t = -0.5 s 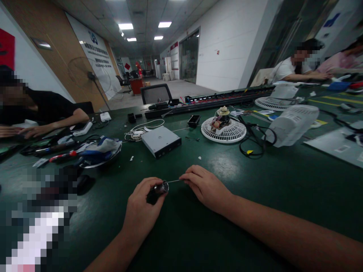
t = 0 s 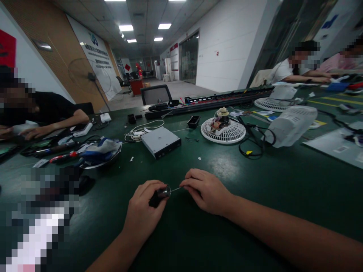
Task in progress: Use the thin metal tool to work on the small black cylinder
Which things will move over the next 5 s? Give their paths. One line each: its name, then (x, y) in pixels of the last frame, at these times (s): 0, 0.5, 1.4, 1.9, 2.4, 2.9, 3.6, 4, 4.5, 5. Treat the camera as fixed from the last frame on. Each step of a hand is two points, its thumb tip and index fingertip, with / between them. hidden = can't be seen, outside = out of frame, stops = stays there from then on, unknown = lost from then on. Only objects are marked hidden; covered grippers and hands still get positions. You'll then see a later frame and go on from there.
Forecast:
small black cylinder with metal rim: (161, 195) (158, 192) (161, 193) (162, 194) (167, 201) (171, 207) (157, 187) (163, 193) (164, 196) (160, 191)
thin metal screwdriver with black handle: (181, 187) (188, 175) (195, 188) (185, 187) (183, 198) (184, 196) (179, 183) (181, 181) (182, 184) (195, 190)
left hand: (164, 195)/(167, 188) (161, 192)/(164, 185) (164, 195)/(166, 187) (165, 196)/(167, 189) (171, 201)/(175, 194) (176, 209)/(180, 200) (161, 189)/(157, 183) (165, 195)/(165, 188) (166, 196)/(169, 190) (162, 193)/(163, 185)
right hand: (187, 186)/(180, 185) (186, 183)/(191, 183) (192, 176)/(185, 176) (182, 195)/(178, 191) (180, 202)/(177, 201) (179, 206)/(183, 197) (185, 184)/(180, 183) (188, 181)/(181, 181) (187, 184)/(182, 185) (186, 183)/(191, 183)

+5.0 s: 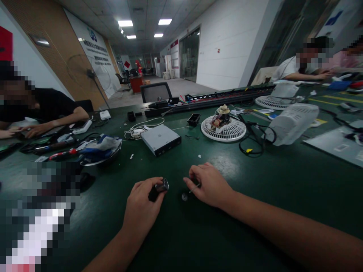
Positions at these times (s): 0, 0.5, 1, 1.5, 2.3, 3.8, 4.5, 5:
small black cylinder with metal rim: (159, 188) (161, 190) (170, 197) (165, 189) (162, 191) (158, 189) (163, 191) (165, 196)
thin metal screwdriver with black handle: (195, 187) (187, 199) (188, 204) (188, 211) (181, 187) (189, 186) (187, 187) (181, 196)
small round metal disc: (184, 196) (178, 193) (177, 195) hidden hidden (174, 188) (184, 182) hidden
left hand: (161, 190)/(163, 182) (163, 193)/(166, 184) (172, 201)/(174, 198) (166, 194)/(166, 191) (165, 193)/(167, 183) (161, 190)/(164, 184) (165, 193)/(169, 187) (170, 196)/(173, 188)
right hand: (186, 180)/(191, 181) (183, 196)/(176, 192) (182, 201)/(177, 201) (184, 204)/(168, 189) (186, 186)/(181, 185) (187, 182)/(191, 183) (186, 182)/(181, 184) (181, 192)/(179, 193)

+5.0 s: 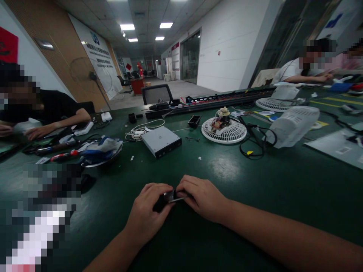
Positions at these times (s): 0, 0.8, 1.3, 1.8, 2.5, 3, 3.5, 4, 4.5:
small black cylinder with metal rim: (165, 199) (170, 206) (172, 207) (160, 189) (163, 194) (160, 190) (168, 196) (171, 205) (163, 193)
thin metal screwdriver with black handle: (181, 199) (188, 199) (182, 189) (178, 183) (182, 190) (183, 186) (184, 193) (183, 197) (180, 186)
left hand: (170, 199)/(173, 191) (175, 206)/(179, 200) (174, 206)/(179, 203) (163, 192)/(164, 182) (167, 195)/(170, 187) (164, 192)/(166, 183) (170, 200)/(175, 188) (176, 206)/(181, 198) (167, 195)/(167, 185)
right hand: (181, 194)/(179, 196) (179, 205)/(180, 205) (179, 203)/(179, 190) (187, 183)/(180, 182) (186, 192)/(183, 191) (185, 188)/(180, 179) (182, 194)/(179, 193) (184, 202)/(179, 192) (186, 187)/(178, 184)

